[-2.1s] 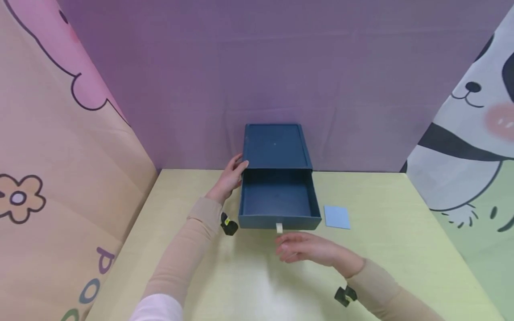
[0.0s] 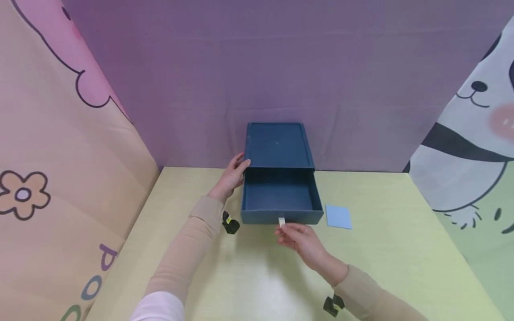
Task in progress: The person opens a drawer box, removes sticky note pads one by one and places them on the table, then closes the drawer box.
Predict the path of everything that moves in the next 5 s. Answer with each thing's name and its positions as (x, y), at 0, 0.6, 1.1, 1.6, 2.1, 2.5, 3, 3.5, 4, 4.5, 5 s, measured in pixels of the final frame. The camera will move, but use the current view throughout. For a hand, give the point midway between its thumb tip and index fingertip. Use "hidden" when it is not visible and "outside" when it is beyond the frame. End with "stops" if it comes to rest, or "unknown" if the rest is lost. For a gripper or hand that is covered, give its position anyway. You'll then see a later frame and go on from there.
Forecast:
dark blue drawer with white pull tab: (282, 207) (282, 205) (281, 201) (281, 198) (280, 196) (281, 195) (280, 193) (280, 192) (281, 190) stops
right hand: (278, 229) (278, 226) (278, 222) (279, 219) (277, 216) (276, 214) (277, 210) (277, 208) (277, 205) (278, 203) (278, 200)

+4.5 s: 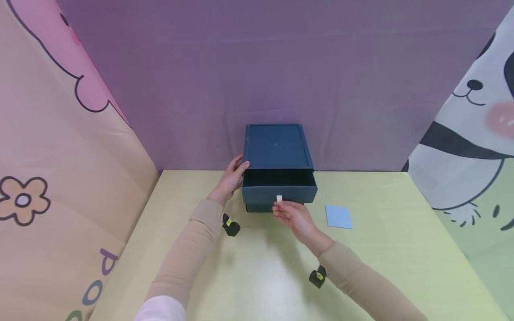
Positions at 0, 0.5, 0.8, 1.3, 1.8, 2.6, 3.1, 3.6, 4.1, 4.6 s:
dark blue drawer with white pull tab: (279, 189) (279, 187) (279, 186) (279, 185) (279, 183) (278, 181) (278, 178) stops
right hand: (277, 204) (277, 202) (277, 201) (277, 198) (277, 194) (276, 190) (276, 186) stops

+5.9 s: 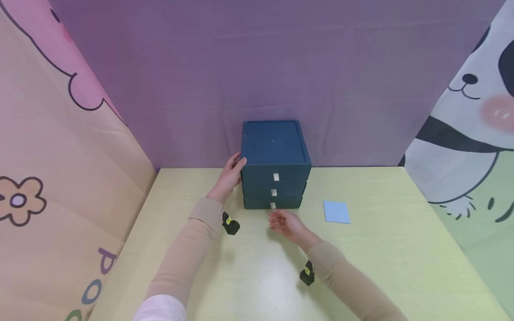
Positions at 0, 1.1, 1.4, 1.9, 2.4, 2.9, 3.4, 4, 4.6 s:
right hand: (274, 212) (276, 195) (275, 192) (274, 194) (274, 195) (275, 196) (275, 198) (276, 200) (276, 205)

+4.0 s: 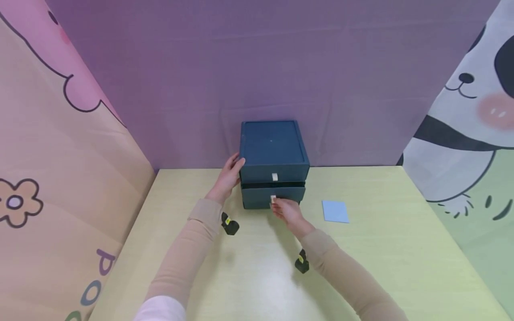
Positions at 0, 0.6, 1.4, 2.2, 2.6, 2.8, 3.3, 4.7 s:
right hand: (274, 200) (275, 205) (274, 207) (275, 210) (275, 211) (275, 211) stops

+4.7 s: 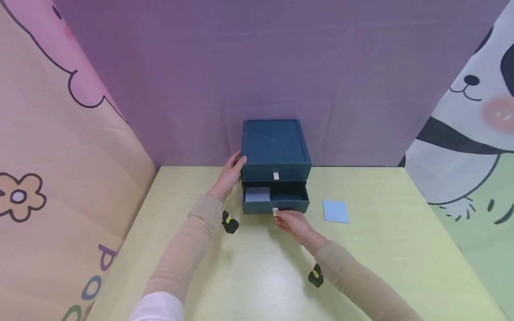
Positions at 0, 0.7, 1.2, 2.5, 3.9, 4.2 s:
dark blue drawer with white pull tab: (275, 200) (275, 201) (276, 203) (276, 206) (276, 210) (276, 211)
right hand: (275, 214) (277, 216) (278, 219) (277, 225) (275, 232) (276, 235)

